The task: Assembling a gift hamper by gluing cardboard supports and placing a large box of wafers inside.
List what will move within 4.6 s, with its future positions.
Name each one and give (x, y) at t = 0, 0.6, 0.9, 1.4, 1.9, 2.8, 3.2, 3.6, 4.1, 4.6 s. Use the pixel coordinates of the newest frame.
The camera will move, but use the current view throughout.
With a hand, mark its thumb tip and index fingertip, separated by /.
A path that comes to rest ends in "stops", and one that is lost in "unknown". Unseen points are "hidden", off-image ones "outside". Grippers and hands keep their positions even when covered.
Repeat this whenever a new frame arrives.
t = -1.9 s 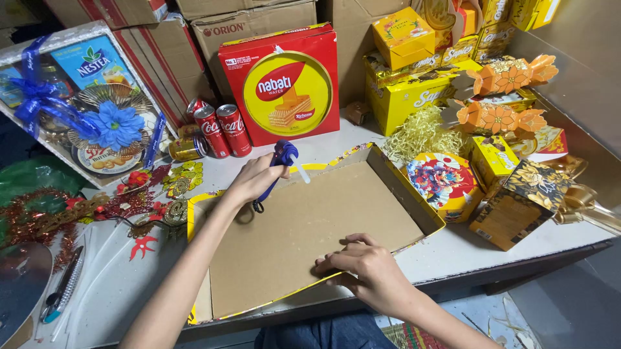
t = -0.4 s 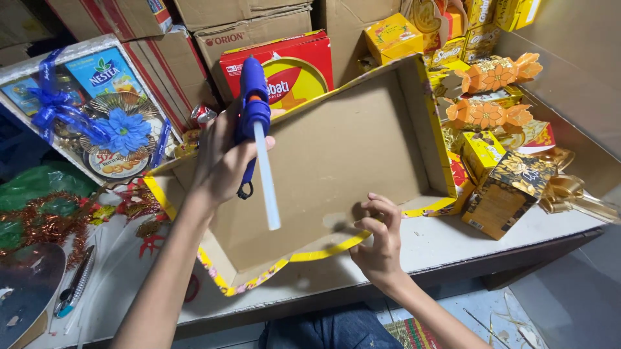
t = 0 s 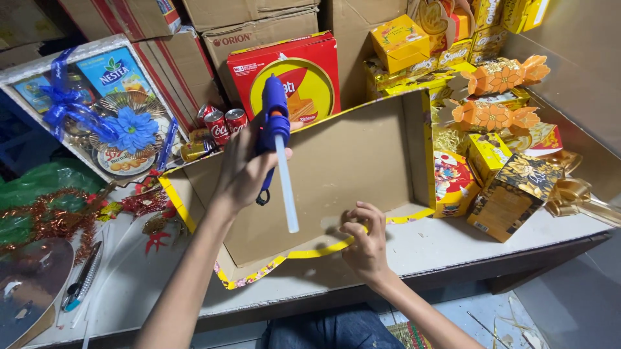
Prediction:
yellow cardboard hamper tray: (306, 184) (313, 189) (312, 190) (308, 199) (309, 192) (307, 226) (305, 226) (305, 227) (306, 225) (306, 221)
blue hot glue gun: (275, 116) (283, 123) (282, 123) (284, 125) (267, 116) (278, 152) (279, 149) (285, 151) (292, 151) (287, 149)
left hand: (293, 155)/(283, 145) (291, 165)/(285, 154) (295, 160)/(286, 154) (293, 153)/(298, 149) (279, 143)/(276, 148) (284, 157)/(282, 170) (282, 152)/(285, 166) (287, 159)/(285, 169) (295, 161)/(292, 164) (289, 155)/(286, 168)
right hand: (354, 233)/(342, 228) (358, 242)/(339, 230) (355, 243)/(337, 233) (334, 245)/(335, 235) (347, 238)/(347, 229) (327, 270)/(333, 242) (326, 277)/(327, 251) (332, 278)/(326, 251) (323, 270)/(321, 262) (325, 268)/(324, 255)

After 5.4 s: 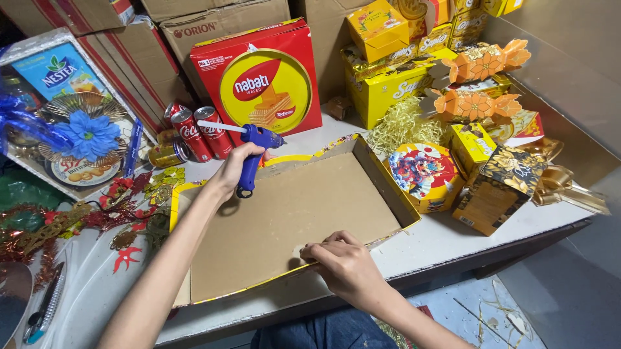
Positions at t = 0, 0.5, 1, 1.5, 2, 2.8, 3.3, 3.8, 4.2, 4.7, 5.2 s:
blue hot glue gun: (258, 142) (260, 141) (261, 140) (329, 156) (340, 162) (341, 162) (340, 160) (189, 155) (158, 193) (162, 199) (157, 154)
left hand: (259, 146)/(268, 160) (259, 145)/(269, 159) (260, 145)/(271, 162) (324, 160)/(331, 179) (335, 169)/(339, 185) (337, 170)/(335, 187) (340, 171)/(337, 185) (212, 177)/(191, 180) (182, 202)/(176, 224) (185, 206)/(176, 225) (180, 160)/(183, 182)
right hand: (308, 267)/(305, 256) (309, 262)/(305, 252) (295, 273)/(296, 258) (404, 186)/(406, 175) (394, 199)/(394, 176) (396, 199)/(395, 178) (394, 200)/(392, 180) (401, 176)/(385, 181) (393, 175)/(381, 180) (397, 177)/(387, 199) (402, 240)/(400, 207)

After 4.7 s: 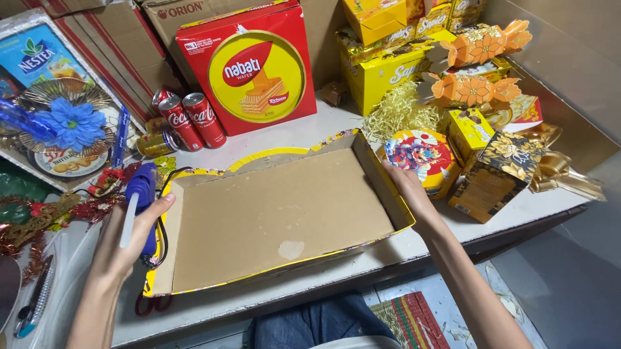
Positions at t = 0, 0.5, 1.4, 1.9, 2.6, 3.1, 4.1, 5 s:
yellow cardboard hamper tray: (277, 213) (270, 214) (283, 239) (280, 237) (279, 233) (279, 234) (291, 227) (303, 174)
blue hot glue gun: (142, 192) (134, 144) (125, 117) outside (147, 200) (147, 202) (152, 185) (148, 208)
left hand: (167, 199)/(158, 219) (159, 151)/(164, 174) (140, 105)/(162, 125) (25, 123)/(34, 119) (158, 207)/(126, 239) (160, 210)/(118, 241) (171, 200)/(178, 209) (178, 209)/(175, 188)
right hand: (388, 164)/(377, 187) (391, 229)/(389, 195) (392, 262)/(381, 252) (416, 242)/(392, 214) (401, 232)/(400, 202) (401, 232)/(400, 204) (411, 233)/(395, 228) (445, 169)/(428, 147)

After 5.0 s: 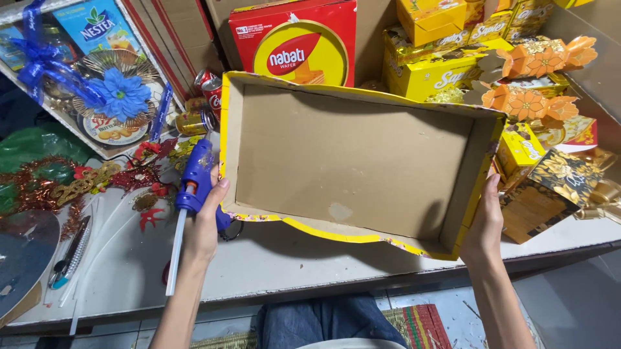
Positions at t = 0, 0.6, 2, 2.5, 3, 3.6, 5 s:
yellow cardboard hamper tray: (351, 165) (333, 165) (324, 166) (323, 166) (328, 172) stops
blue hot glue gun: (197, 178) (185, 197) (194, 234) (195, 235) (194, 235) (189, 233) (188, 226)
left hand: (225, 183)/(222, 163) (222, 189)/(207, 178) (227, 228)/(224, 232) (227, 230)/(222, 229) (224, 231)/(222, 233) (217, 229)/(214, 224) (215, 222)/(216, 226)
right hand: (498, 178)/(477, 155) (493, 162)/(465, 145) (432, 171)/(433, 159) (430, 167)/(434, 163) (427, 166)/(433, 163) (440, 157)/(433, 168) (421, 160)/(436, 152)

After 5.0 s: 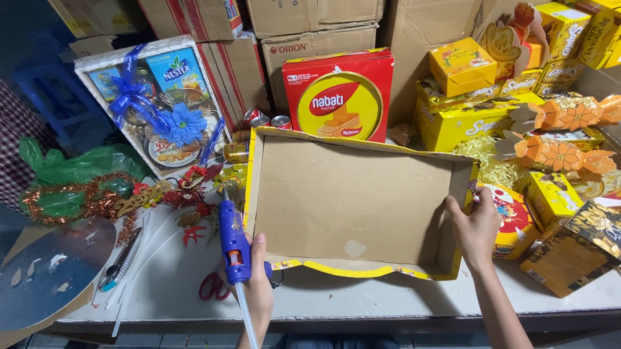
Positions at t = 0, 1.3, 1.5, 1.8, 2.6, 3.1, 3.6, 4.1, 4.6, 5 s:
blue hot glue gun: (234, 240) (234, 237) (234, 237) (233, 236) (250, 225) stops
left hand: (258, 239)/(257, 243) (259, 238)/(254, 235) (259, 237)/(251, 235) (259, 235)/(251, 234) (272, 226)/(272, 231) stops

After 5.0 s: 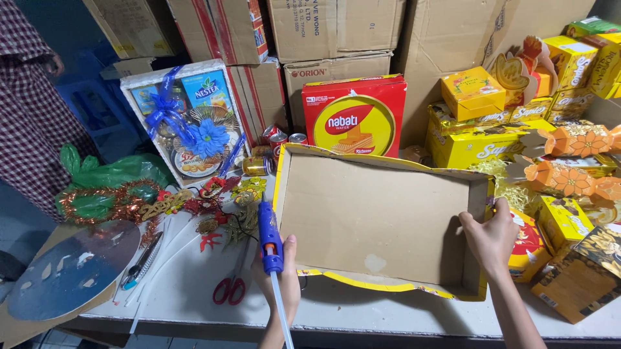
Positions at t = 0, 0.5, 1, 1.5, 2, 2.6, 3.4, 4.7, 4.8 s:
yellow cardboard hamper tray: (380, 221) (379, 224) (372, 225) (372, 224) (374, 222) (375, 221) (373, 220) (370, 210) (369, 210)
blue hot glue gun: (270, 238) (271, 238) (270, 239) (267, 238) (262, 238) (264, 236) (266, 234) (249, 229) (240, 228)
left hand: (290, 239)/(290, 248) (291, 246)/(292, 247) (289, 246)/(291, 243) (286, 244)/(287, 241) (284, 242)/(279, 229) (285, 242)/(285, 235) (286, 240)/(286, 238) (273, 232)/(263, 217) (262, 230)/(253, 214)
right hand: (468, 215)/(487, 216) (468, 209)/(491, 195) (464, 207)/(482, 199) (475, 200)/(480, 203) (468, 205)/(483, 199) (466, 204)/(484, 194) (462, 204)/(480, 195) (475, 223)/(476, 206) (472, 225)/(485, 205)

